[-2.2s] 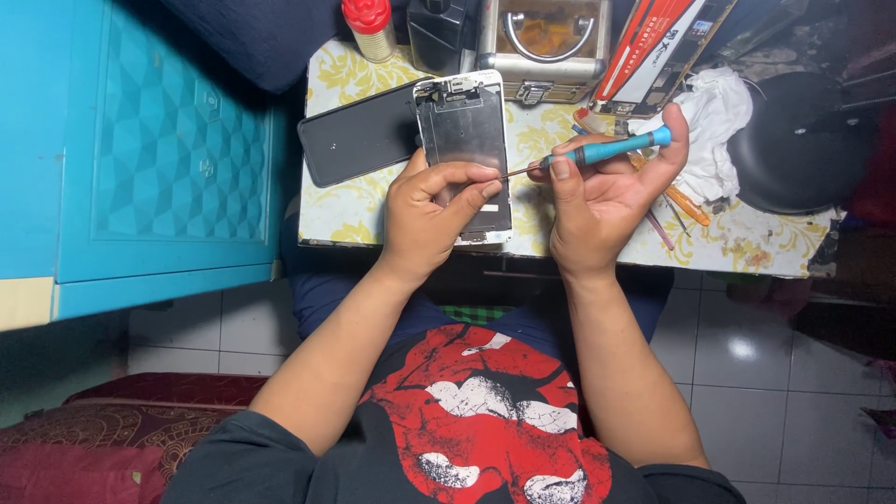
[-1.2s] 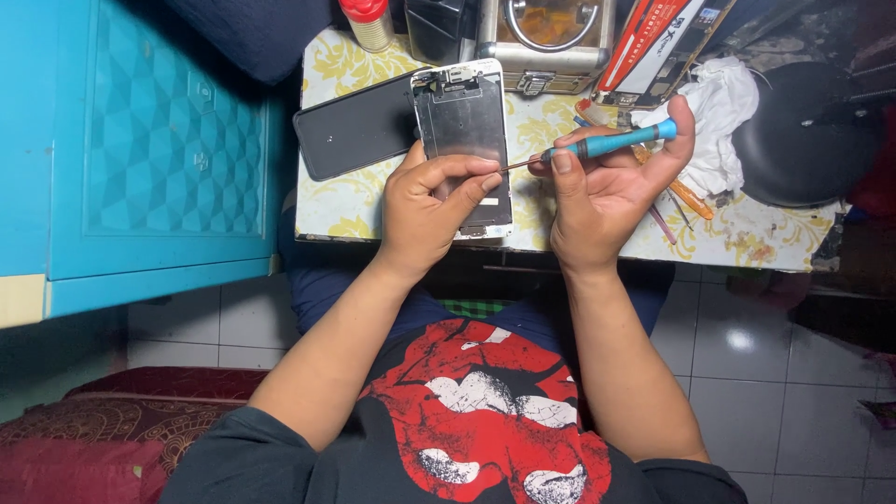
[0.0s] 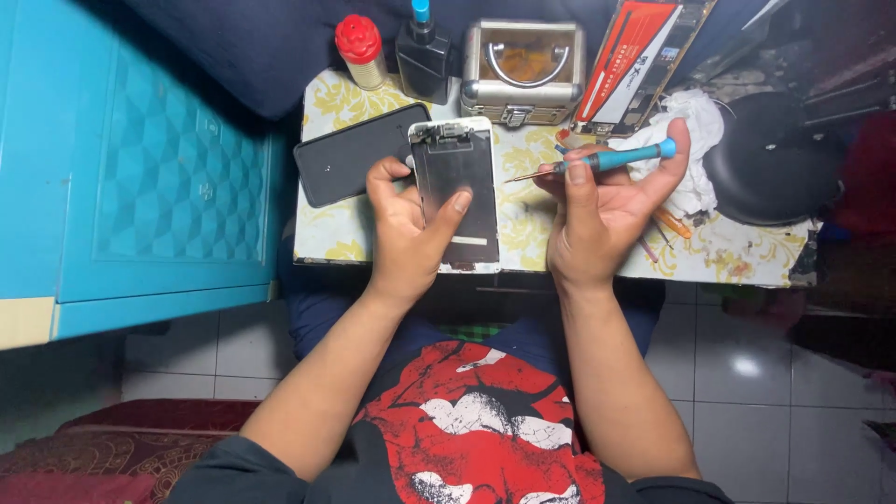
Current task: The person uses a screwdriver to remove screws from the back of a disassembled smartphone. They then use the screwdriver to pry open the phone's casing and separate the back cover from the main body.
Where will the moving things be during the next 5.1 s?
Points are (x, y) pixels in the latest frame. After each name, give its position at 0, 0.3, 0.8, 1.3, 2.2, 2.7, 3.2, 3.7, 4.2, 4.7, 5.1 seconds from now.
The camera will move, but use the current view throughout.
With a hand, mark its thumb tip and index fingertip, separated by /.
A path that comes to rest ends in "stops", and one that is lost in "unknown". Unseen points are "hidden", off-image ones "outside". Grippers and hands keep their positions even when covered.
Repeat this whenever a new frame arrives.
white-framed phone screen assembly: (456, 195) (469, 233) (461, 227) (457, 201) (461, 202) (460, 201) (459, 201) (460, 199) (462, 207) stops
blue precision screwdriver: (598, 161) (626, 166) (611, 197) (597, 177) (589, 179) (588, 181) (587, 181) (590, 182) (592, 193) (580, 195) (580, 204)
left hand: (460, 198)/(410, 178) (472, 211)/(462, 192) (476, 214)/(463, 178) (474, 190)/(450, 159) (479, 193)/(452, 155) (480, 193)/(452, 155) (479, 194)/(451, 155) (480, 193)/(447, 159) (485, 201)/(456, 153) (477, 198)/(450, 150) (478, 200)/(451, 154)
right hand: (580, 161)/(677, 127) (607, 164)/(733, 135) (582, 194)/(738, 171) (575, 175)/(686, 161) (566, 177)/(676, 164) (564, 178)/(675, 165) (563, 178)/(676, 167) (590, 188)/(669, 169) (582, 181)/(616, 196) (594, 216)/(607, 180) (592, 203)/(600, 206)

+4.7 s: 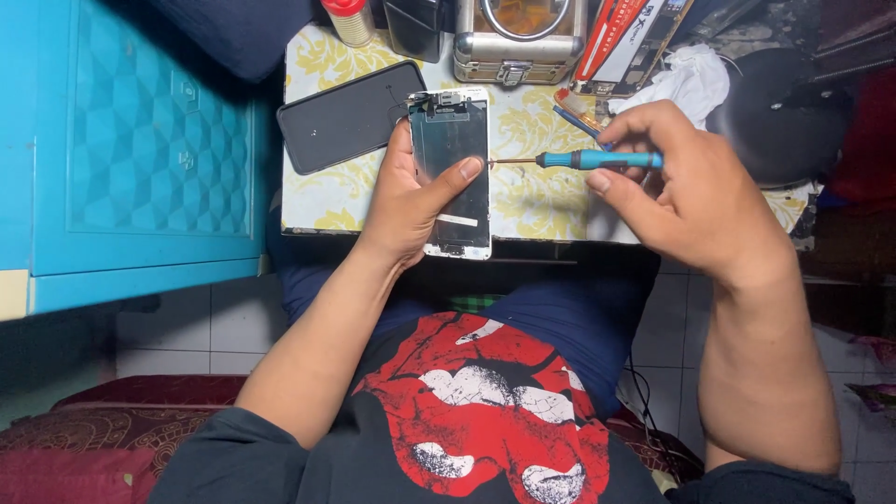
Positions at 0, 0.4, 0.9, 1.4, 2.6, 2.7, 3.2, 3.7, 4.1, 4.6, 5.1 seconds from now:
white-framed phone screen assembly: (452, 172) (451, 175) (452, 173) (453, 171) (196, 255) (200, 255) (222, 247) (237, 240) (272, 226) (291, 221) (322, 212)
blue precision screwdriver: (582, 160) (582, 168) (581, 166) (582, 159) (332, 150) (337, 156) (377, 113) (439, 86) (390, 75) (400, 78) (437, 73)
left hand: (474, 163)/(444, 113) (475, 165)/(445, 117) (477, 165)/(447, 113) (476, 163)/(446, 114) (177, 252)/(73, 222) (181, 253)/(78, 222) (207, 244)/(108, 208) (229, 240)/(211, 234) (262, 220)/(263, 201) (289, 207)/(287, 179) (318, 196)/(318, 164)
right hand: (597, 182)/(610, 143) (595, 167)/(603, 170) (589, 164)/(604, 165) (585, 178)/(605, 140) (338, 165)/(305, 127) (345, 166)/(314, 130) (372, 126)/(363, 113) (423, 67)/(420, 76) (370, 93)/(403, 26) (376, 95)/(411, 39) (412, 87)/(474, 30)

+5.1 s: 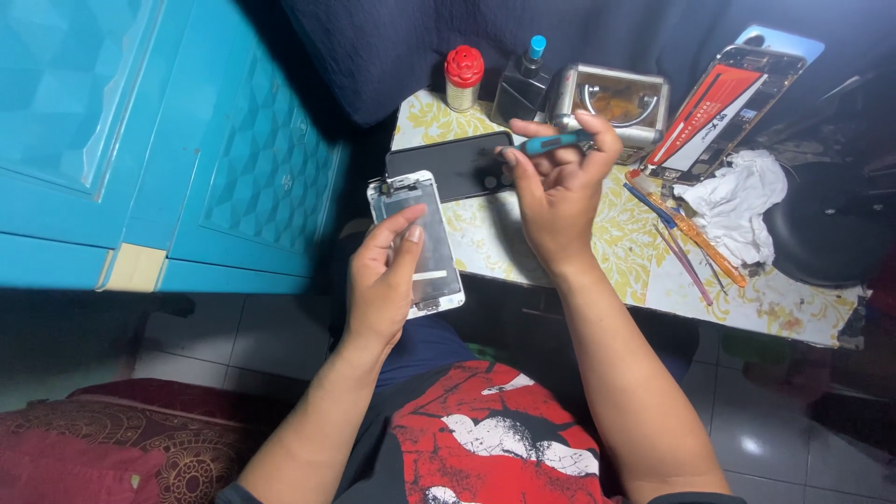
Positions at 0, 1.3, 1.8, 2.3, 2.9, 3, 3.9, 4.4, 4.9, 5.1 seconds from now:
white-framed phone screen assembly: (417, 244) (555, 223) (555, 223) (555, 223) (555, 223) (555, 223) (535, 202) (531, 205) (531, 198) (531, 195)
blue precision screwdriver: (540, 144) (639, 193) (654, 204) (654, 204) (653, 203) (654, 203) (676, 211) (670, 202) (670, 213) (664, 211)
left hand: (421, 229)/(423, 203) (553, 193)/(565, 199) (559, 199)/(567, 215) (560, 199)/(568, 216) (552, 199)/(566, 212) (551, 198)/(566, 213) (550, 218)/(494, 161) (549, 207)/(529, 167) (556, 216)/(508, 156) (557, 218)/(508, 152)
right hand: (514, 153)/(580, 116) (620, 199)/(716, 171) (622, 201)/(743, 193) (621, 203)/(734, 194) (624, 202)/(737, 193) (623, 201)/(737, 192) (661, 211)/(758, 200) (659, 204)/(754, 187) (652, 214)/(752, 196) (645, 213)/(742, 193)

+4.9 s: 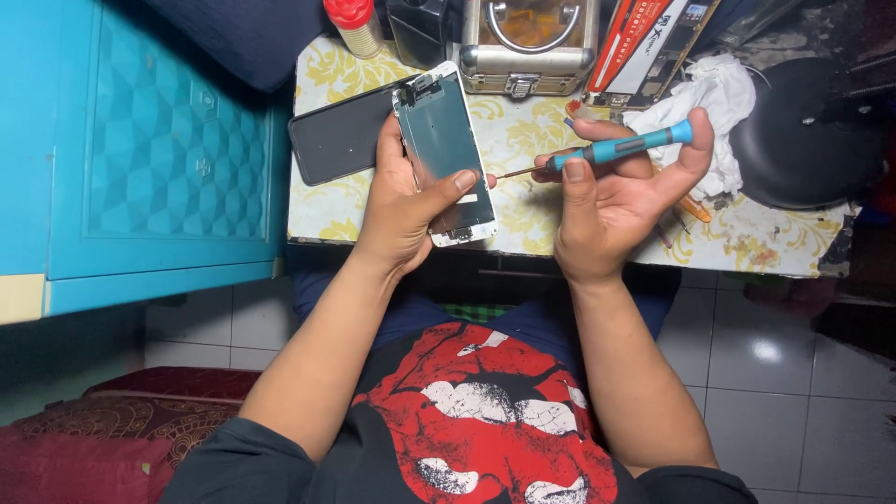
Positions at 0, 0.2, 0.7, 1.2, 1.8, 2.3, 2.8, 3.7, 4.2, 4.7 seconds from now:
white-framed phone screen assembly: (444, 154) (442, 151) (440, 152) (440, 153) (437, 153) (433, 149) (434, 152) (431, 155) (430, 155) (235, 210)
blue precision screwdriver: (598, 153) (591, 151) (581, 151) (577, 152) (578, 152) (571, 165) (570, 174) (563, 183) (567, 180) (415, 111)
left hand: (469, 174)/(416, 106) (471, 176)/(413, 102) (465, 175)/(398, 104) (465, 176)/(403, 102) (466, 175)/(399, 102) (462, 172)/(387, 102) (463, 176)/(390, 103) (458, 179)/(387, 102) (457, 179)/(382, 107) (247, 225)/(152, 178)
right hand: (577, 158)/(692, 120) (569, 157)/(680, 118) (561, 157)/(669, 117) (555, 158)/(663, 121) (555, 158)/(663, 120) (573, 151)/(605, 155) (588, 184)/(595, 160) (576, 168)/(583, 196) (574, 195)/(586, 173) (407, 122)/(463, 48)

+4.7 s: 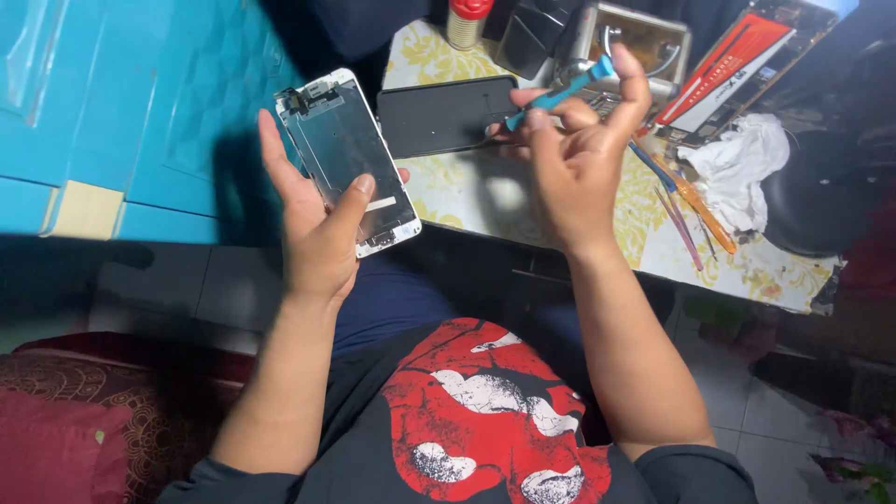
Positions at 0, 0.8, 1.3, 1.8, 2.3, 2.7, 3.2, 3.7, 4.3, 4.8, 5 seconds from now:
white-framed phone screen assembly: (349, 162) (326, 170) (489, 164) (541, 163) stops
blue precision screwdriver: (546, 104) (490, 99) (626, 116) (648, 141) (644, 143) (656, 153) (658, 169) (657, 169) (654, 168) (656, 168) (662, 169)
left hand: (366, 178)/(268, 115) (342, 171)/(346, 143) (506, 167)/(509, 141) (560, 171)/(564, 152) (561, 172)/(565, 160) (559, 173)/(562, 167) (559, 178)/(562, 170) (559, 179)/(562, 171) (562, 181)/(563, 169) (562, 185)/(562, 167) (557, 188)/(552, 166)
right hand: (537, 111)/(609, 57) (475, 112)/(522, 67) (616, 115)/(707, 81) (641, 140)/(712, 107) (632, 145)/(708, 109) (644, 156)/(735, 129) (637, 170)/(743, 151) (632, 171)/(738, 150) (630, 169)/(738, 151) (632, 169)/(738, 150) (643, 169)/(749, 153)

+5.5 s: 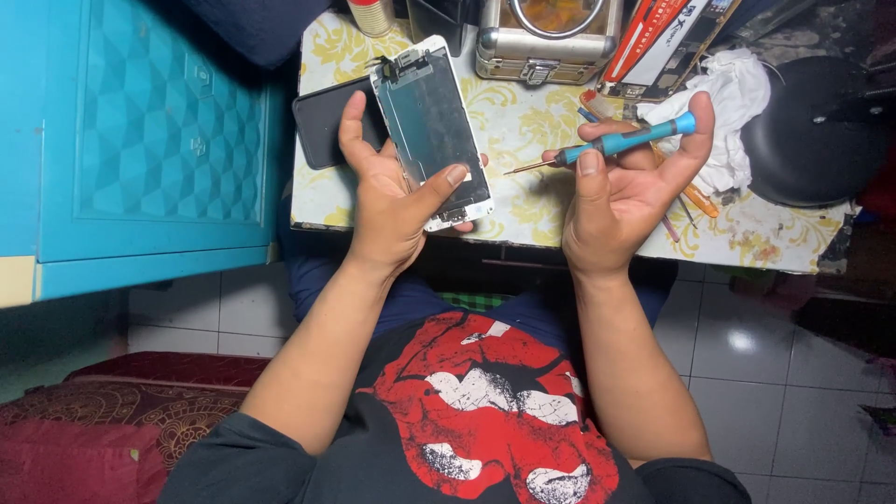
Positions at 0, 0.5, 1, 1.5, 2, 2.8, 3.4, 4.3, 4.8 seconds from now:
white-framed phone screen assembly: (431, 133) (419, 115) (417, 112) (414, 113) (414, 112) (409, 107) (411, 109) (408, 113) (409, 116)
blue precision screwdriver: (605, 144) (590, 134) (574, 143) (570, 142) (568, 143) (565, 147) (561, 162) (555, 170) (551, 167)
left hand: (457, 170)/(362, 97) (448, 153)/(401, 96) (454, 163)/(386, 89) (452, 165)/(375, 93) (453, 164)/(375, 91) (452, 160)/(370, 83) (453, 165)/(372, 83) (448, 170)/(366, 90) (448, 172)/(365, 94)
right hand: (590, 153)/(702, 108) (574, 141)/(686, 89) (557, 151)/(663, 95) (551, 151)/(656, 97) (550, 150)/(654, 99) (589, 140)/(634, 106) (566, 162)/(581, 162) (558, 160)/(574, 185) (552, 181)/(566, 161)

